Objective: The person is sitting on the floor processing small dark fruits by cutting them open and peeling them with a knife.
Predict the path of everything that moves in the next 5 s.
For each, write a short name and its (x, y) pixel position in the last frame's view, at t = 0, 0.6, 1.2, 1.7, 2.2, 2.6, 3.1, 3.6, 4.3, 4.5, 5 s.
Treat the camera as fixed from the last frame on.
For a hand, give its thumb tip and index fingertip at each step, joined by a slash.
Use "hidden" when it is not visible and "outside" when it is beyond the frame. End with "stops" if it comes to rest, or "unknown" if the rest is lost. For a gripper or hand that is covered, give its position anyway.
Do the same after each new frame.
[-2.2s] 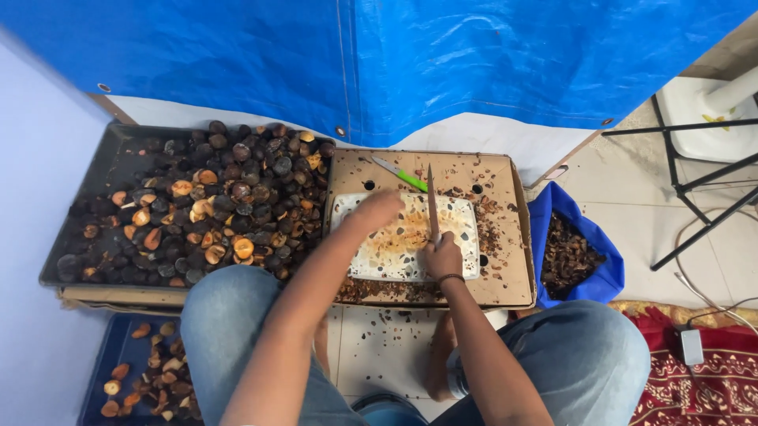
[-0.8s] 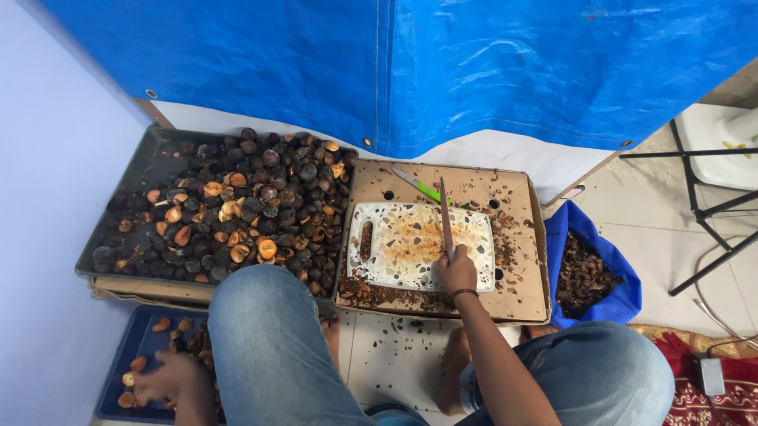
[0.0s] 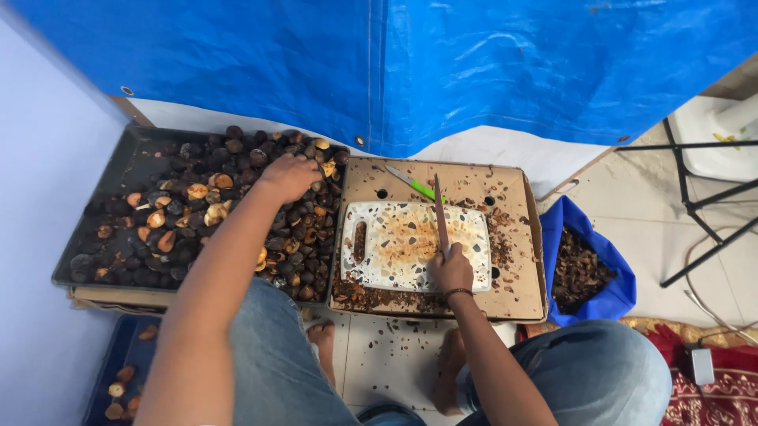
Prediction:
small dark fruit: hidden (317, 172) (369, 200) (415, 237) stops
left hand: (308, 184)/(315, 180) (313, 182)/(318, 182) (365, 209)/(374, 195) (416, 249)/(423, 232) (419, 242)/(419, 225) (421, 241)/(420, 225) (422, 238)/(419, 225) stops
right hand: (437, 256)/(447, 256) (435, 255)/(445, 257) (436, 255)/(443, 259) (435, 254)/(441, 258) (435, 252)/(441, 256) (431, 256)/(438, 243) (432, 259)/(437, 239) (430, 253)/(434, 234) (431, 253)/(433, 260) stops

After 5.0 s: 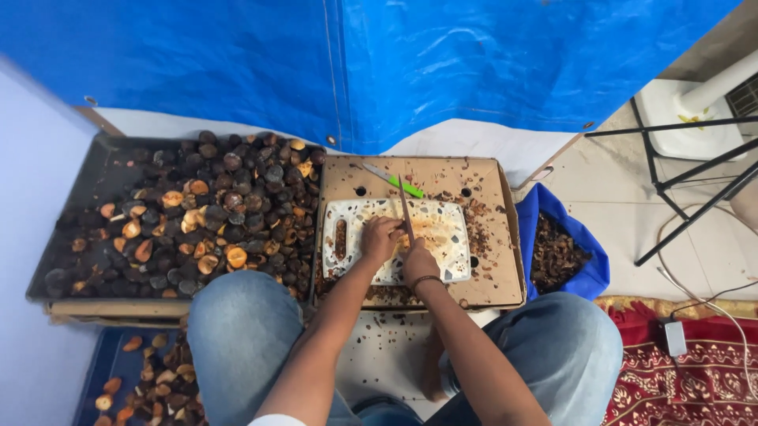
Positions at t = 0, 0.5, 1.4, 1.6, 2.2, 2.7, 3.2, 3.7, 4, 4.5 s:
large kitchen knife: (407, 224) (407, 222) (406, 222) (405, 223) (404, 221) (404, 221) (405, 225) (403, 225) (403, 223) (400, 240)
small dark fruit: (400, 227) (401, 226) (401, 227) (400, 227) (400, 225) (400, 225) (402, 228) (400, 225) (398, 224) (378, 203)
left hand: (402, 230)/(401, 222) (401, 231)/(400, 222) (400, 230)/(399, 221) (399, 230)/(398, 222) (398, 229)/(398, 221) (397, 229)/(396, 222) (399, 232)/(399, 224) (401, 232)/(400, 222) (402, 232)/(399, 217) (380, 213)/(372, 194)
right hand: (410, 250)/(414, 252) (408, 250)/(414, 248) (406, 252)/(413, 248) (407, 249)/(413, 245) (411, 247)/(412, 244) (411, 245)/(411, 243) (414, 251)/(413, 248) (412, 249)/(412, 244) (404, 247)/(412, 244) (394, 251)/(417, 246)

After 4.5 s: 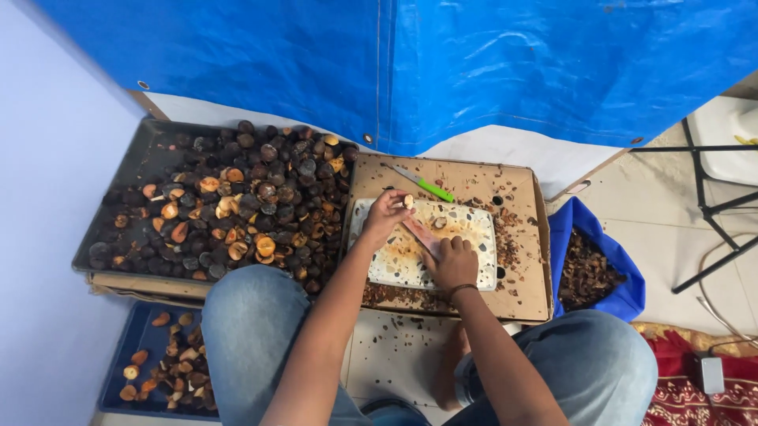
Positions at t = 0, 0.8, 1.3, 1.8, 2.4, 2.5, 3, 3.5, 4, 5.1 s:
small green-handled knife: (420, 181) (416, 183) (418, 189) (468, 173) (492, 180) (491, 180) (487, 178) (493, 181) (493, 181) (499, 182)
small dark fruit: (409, 202) (413, 207) (415, 203) (420, 197) (435, 164) (436, 165) (437, 170) (450, 173) stops
left hand: (410, 213)/(404, 193) (423, 216)/(420, 203) (420, 204)/(422, 193) (427, 205)/(425, 191) (431, 170)/(441, 147) (435, 170)/(444, 150) (441, 173)/(444, 159) (445, 175)/(455, 159) (447, 175)/(456, 160) (453, 190)/(457, 172)
right hand: (421, 253)/(445, 249) (422, 199)/(423, 194) (427, 197)/(425, 189) (465, 181)/(471, 170) (472, 190)/(484, 174) (472, 190)/(484, 173) (460, 191)/(466, 161) (467, 193)/(466, 160) (465, 195)/(466, 164) (466, 194)/(479, 173)

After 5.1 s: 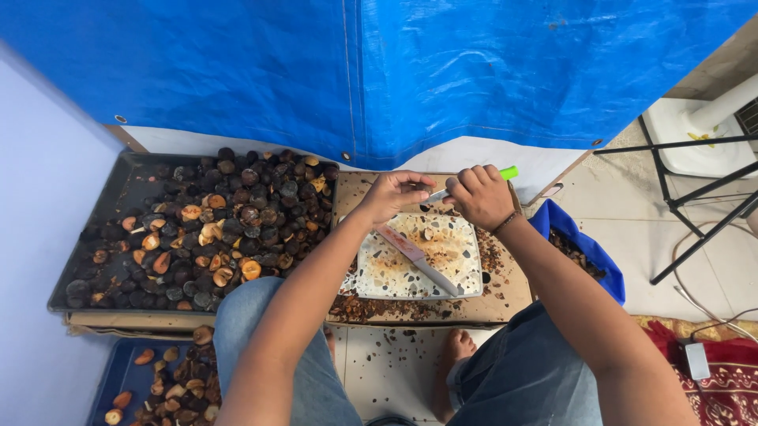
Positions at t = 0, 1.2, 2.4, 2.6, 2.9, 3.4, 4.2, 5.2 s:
small green-handled knife: (469, 187) (466, 188) (463, 187) (463, 187) (464, 187) (468, 187) (465, 195) (458, 205)
left hand: (429, 198)/(431, 181) (429, 197)/(431, 179) (424, 185)/(429, 173) (426, 188)/(428, 175) (427, 192)/(426, 180) (427, 199)/(428, 185) (420, 181)/(429, 171) (429, 189)/(430, 176)
right hand: (440, 201)/(451, 180) (439, 203)/(444, 178) (436, 198)/(441, 176) (436, 199)/(441, 177) (437, 200)/(440, 177) (437, 198)/(440, 178) (436, 204)/(444, 183) (432, 207)/(436, 187)

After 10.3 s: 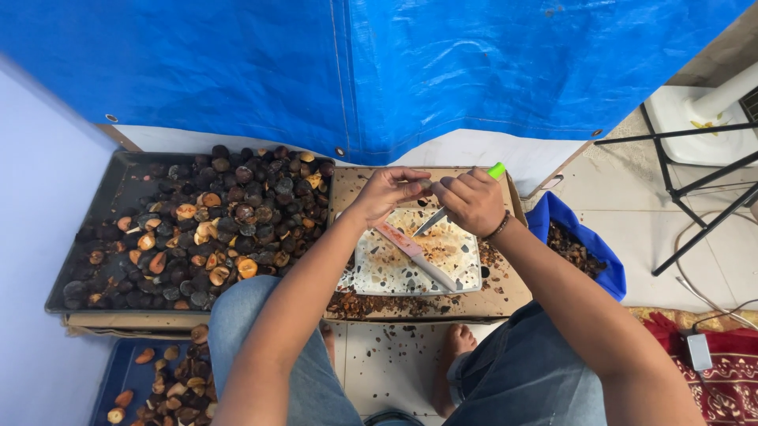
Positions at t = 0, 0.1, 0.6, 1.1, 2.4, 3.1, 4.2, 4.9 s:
small green-handled knife: (459, 200) (457, 200) (459, 192) (459, 194) (455, 191) (465, 189) (464, 187) (457, 182)
left hand: (423, 187)/(427, 173) (423, 187)/(426, 174) (417, 172)/(423, 161) (415, 171)/(424, 163) (432, 184)/(431, 166) (426, 179)/(429, 163) (434, 182)/(426, 157) (427, 178)/(422, 156)
right hand: (435, 195)/(436, 186) (435, 193)/(436, 186) (440, 180)/(441, 176) (435, 180)/(436, 174) (439, 179)/(440, 181) (453, 175)/(444, 175) (442, 177)/(443, 169) (439, 181)/(437, 173)

